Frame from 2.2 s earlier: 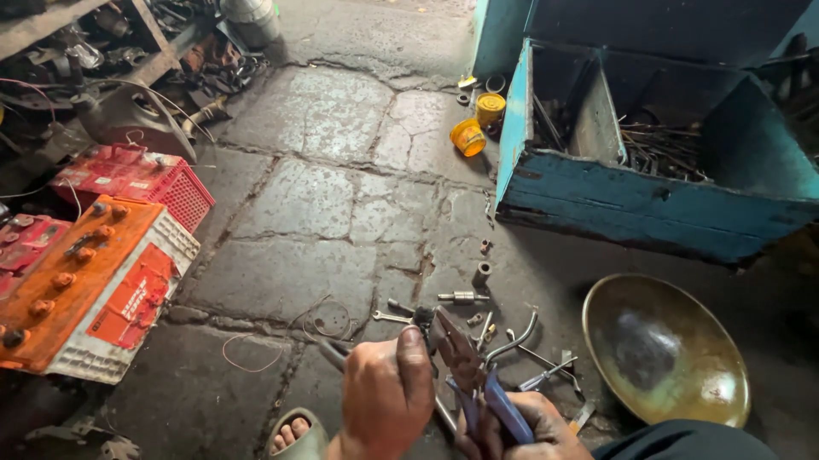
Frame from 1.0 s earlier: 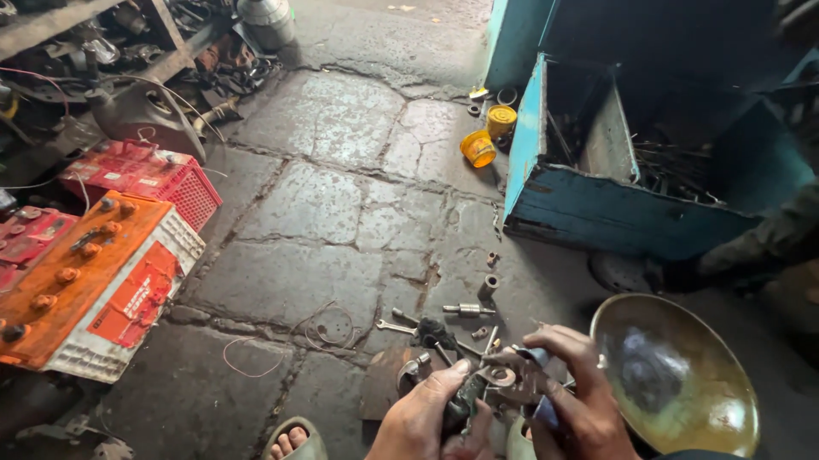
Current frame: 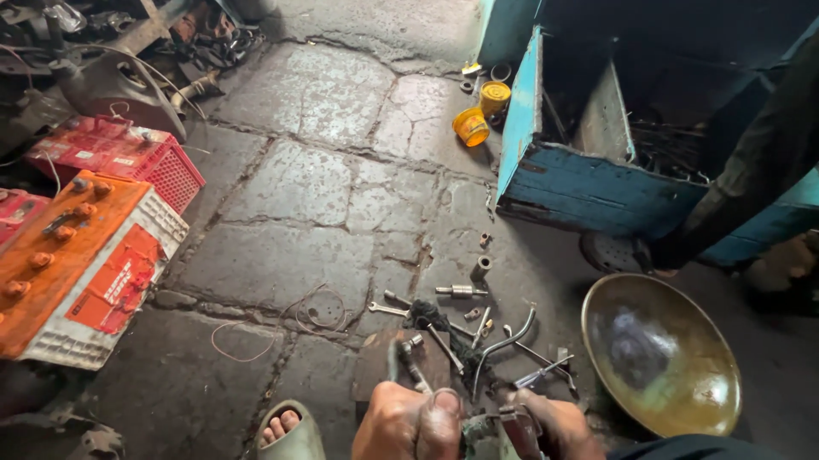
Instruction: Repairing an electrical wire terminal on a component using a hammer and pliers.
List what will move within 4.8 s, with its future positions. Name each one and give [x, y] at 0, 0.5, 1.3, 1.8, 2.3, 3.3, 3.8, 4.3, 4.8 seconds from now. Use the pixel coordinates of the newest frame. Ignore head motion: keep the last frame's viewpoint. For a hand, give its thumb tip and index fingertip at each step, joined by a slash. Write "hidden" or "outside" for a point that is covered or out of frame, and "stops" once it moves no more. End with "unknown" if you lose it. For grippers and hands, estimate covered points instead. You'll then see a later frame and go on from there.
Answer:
black cable with ring terminal: [476, 434] [444, 401] [449, 403] [373, 355] [349, 341] [419, 373] [458, 389] [493, 375] [478, 362]
blue-handled pliers: [525, 437] [506, 410] [513, 400] [459, 448] [456, 367] hidden hidden hidden hidden
left hand: [439, 387]/[424, 427] [430, 387]/[434, 400] [425, 377]/[464, 394] [409, 347]/[389, 362] [378, 354]/[372, 321] [432, 395]/[433, 335] [456, 415]/[466, 348] [499, 401]/[502, 367] [479, 376]/[461, 344]
right hand: [512, 421]/[513, 396] [507, 361]/[480, 385] [520, 408]/[478, 414] outside/[472, 448] [479, 415]/[450, 388] [473, 402]/[450, 376] [479, 405]/[491, 419] [533, 357]/[527, 360] [512, 349]/[508, 342]

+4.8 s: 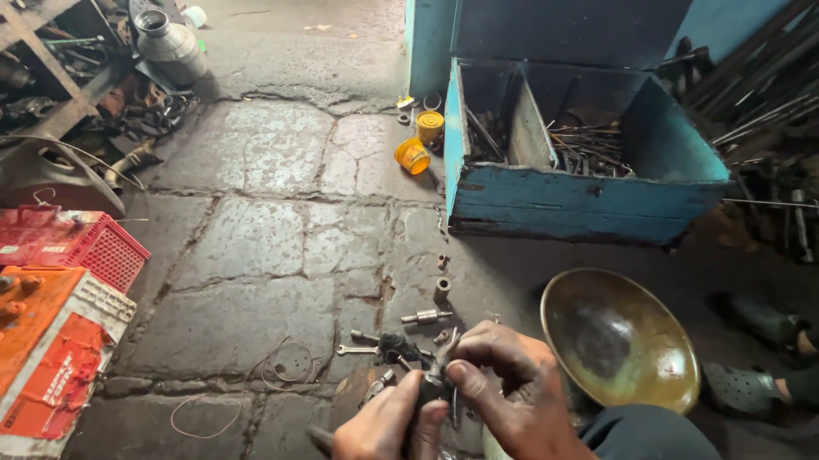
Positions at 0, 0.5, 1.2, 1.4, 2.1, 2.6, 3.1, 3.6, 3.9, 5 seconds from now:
black cable with ring terminal: [433, 386] [444, 372] [439, 380] [429, 386] [415, 363] [430, 368] [432, 364] [449, 392] [439, 381] [468, 394]
left hand: [437, 400]/[417, 372] [450, 404]/[427, 369] [450, 402]/[420, 373] [426, 402]/[401, 371] [426, 365]/[413, 348] [434, 379]/[416, 359] [425, 373]/[434, 378] [424, 398]/[449, 415] [417, 388]/[446, 407] [475, 402]/[467, 390]
right hand: [459, 367]/[456, 361] [457, 366]/[451, 378] [458, 380]/[469, 396] [441, 379]/[443, 389] [482, 364]/[457, 353] [460, 350]/[451, 381] [461, 369]/[458, 377] [453, 346]/[448, 341] [511, 352]/[489, 332] [514, 380]/[519, 368]

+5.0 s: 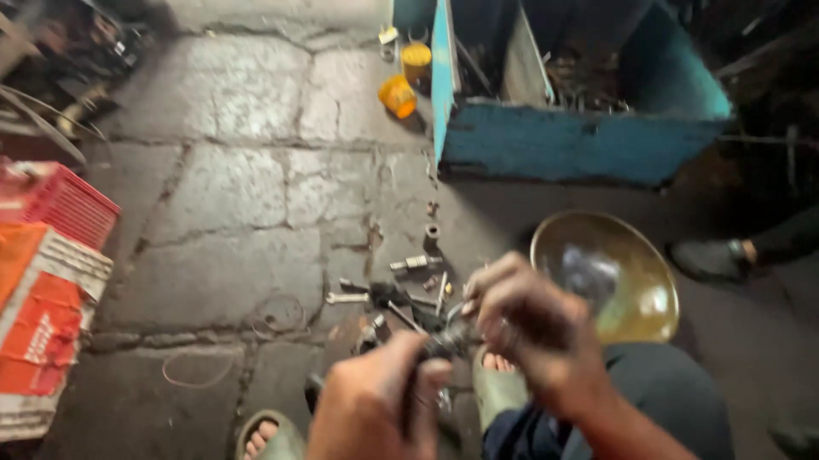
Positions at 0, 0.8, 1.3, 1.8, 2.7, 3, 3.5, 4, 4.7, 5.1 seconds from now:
black cable with ring terminal: [435, 350] [327, 331] outside outside outside outside outside outside outside outside
thin metal file with handle: [512, 329] [512, 329] [526, 361] [571, 347] outside outside outside outside outside outside
left hand: [442, 358]/[434, 345] [334, 348]/[332, 311] outside outside outside outside outside outside outside outside
right hand: [483, 334]/[488, 322] [759, 265]/[727, 287] [516, 351]/[523, 369] [573, 356]/[562, 337] outside outside outside outside outside outside

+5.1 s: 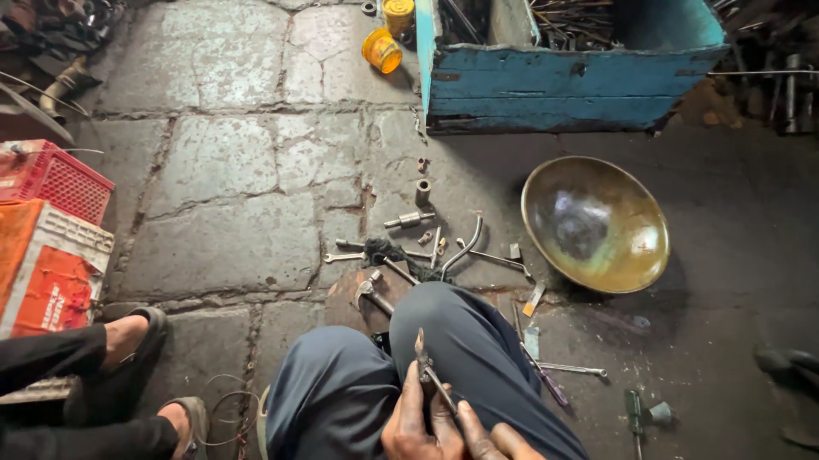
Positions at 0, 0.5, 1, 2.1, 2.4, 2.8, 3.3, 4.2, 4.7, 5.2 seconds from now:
black cable with ring terminal: [424, 371] [433, 373] [436, 375] [411, 370] [423, 371] [436, 379] [406, 315] [380, 295] [426, 302] [392, 294]
thin metal file with handle: [453, 409] [481, 399] [488, 409] [437, 396] [463, 414] [490, 353] [443, 268] [400, 252] [464, 232] [451, 283]
left hand: [436, 385]/[416, 361] [447, 385]/[429, 356] [448, 389]/[428, 359] [417, 379]/[417, 364] [423, 383]/[431, 370] [434, 388]/[441, 377] [402, 325]/[404, 315] [361, 298]/[316, 258] [417, 312]/[406, 266] [400, 308]/[395, 287]
right hand: [491, 445]/[465, 417] [511, 434]/[501, 379] [511, 444]/[490, 394] [460, 425]/[449, 393] [472, 432]/[463, 400] [471, 387]/[480, 387] [427, 315]/[430, 310] [377, 311]/[377, 298] [426, 262]/[427, 257] [463, 319]/[468, 310]

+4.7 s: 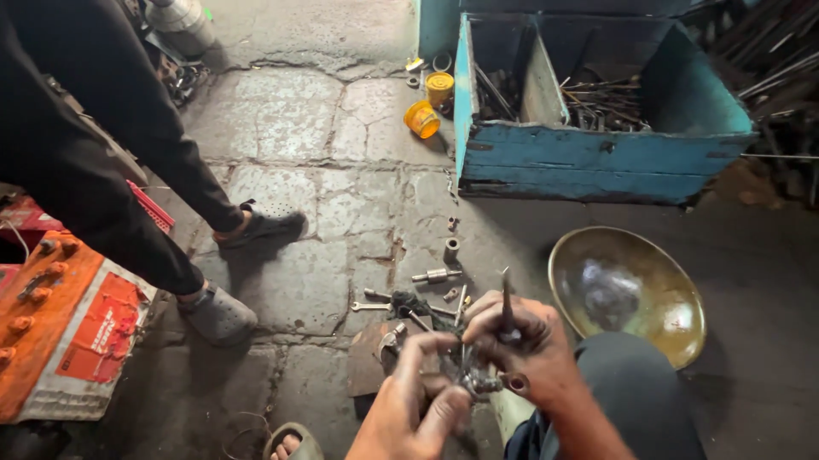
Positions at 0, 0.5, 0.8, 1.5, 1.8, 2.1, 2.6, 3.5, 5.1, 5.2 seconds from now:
black cable with ring terminal: [468, 382] [434, 369] [469, 403] [399, 386] [447, 407] [449, 398] [451, 381] [460, 408] stops
thin metal file with handle: [508, 317] [494, 366] [528, 294] [610, 283] [565, 318] [503, 353] [491, 348] [481, 333] hidden hidden
left hand: [459, 391]/[450, 344] [441, 384]/[437, 362] [465, 425]/[448, 371] [408, 412]/[403, 377] [447, 433]/[450, 400] [459, 422]/[445, 385] [454, 402]/[435, 382] [463, 421]/[483, 416] [462, 420]/[457, 409] [463, 420]/[459, 408]
right hand: [470, 343]/[471, 338] [504, 404]/[509, 395] [496, 325]/[492, 320] [561, 307]/[562, 294] [521, 336]/[515, 342] [462, 381]/[463, 388] [471, 371]/[465, 370] [471, 357]/[469, 386] unknown

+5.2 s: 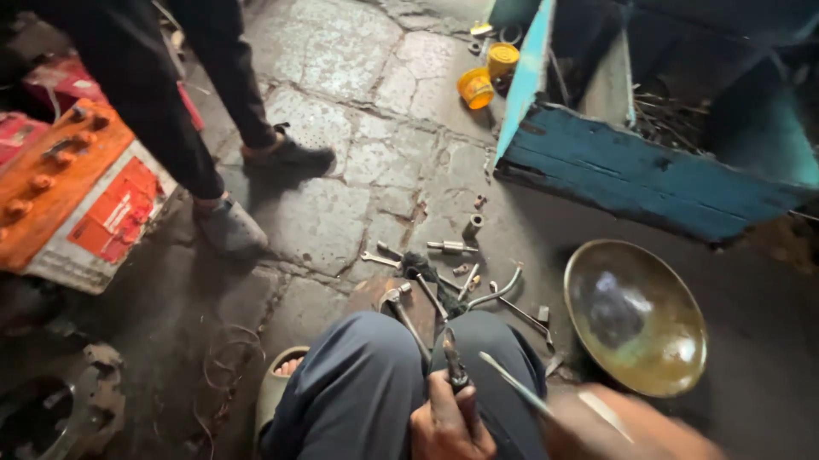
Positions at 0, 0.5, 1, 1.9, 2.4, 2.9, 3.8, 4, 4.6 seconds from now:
black cable with ring terminal: [458, 378] [467, 393] [466, 382] [459, 379] [451, 377] [415, 297] [390, 290] [389, 295] [402, 314]
blue-handled pliers: [399, 363] [399, 363] [399, 363] [399, 363] [399, 363] [399, 363] [435, 311] [443, 300] [463, 337]
thin metal file with handle: hidden hidden hidden [557, 404] [542, 366] [438, 315] hidden hidden hidden
left hand: [463, 387]/[462, 375] [471, 392]/[471, 382] [480, 396]/[472, 382] [465, 381]/[465, 381] [456, 386]/[438, 355] [422, 305]/[419, 307] [402, 302]/[393, 293] [403, 306]/[390, 295] [411, 328]/[396, 308]

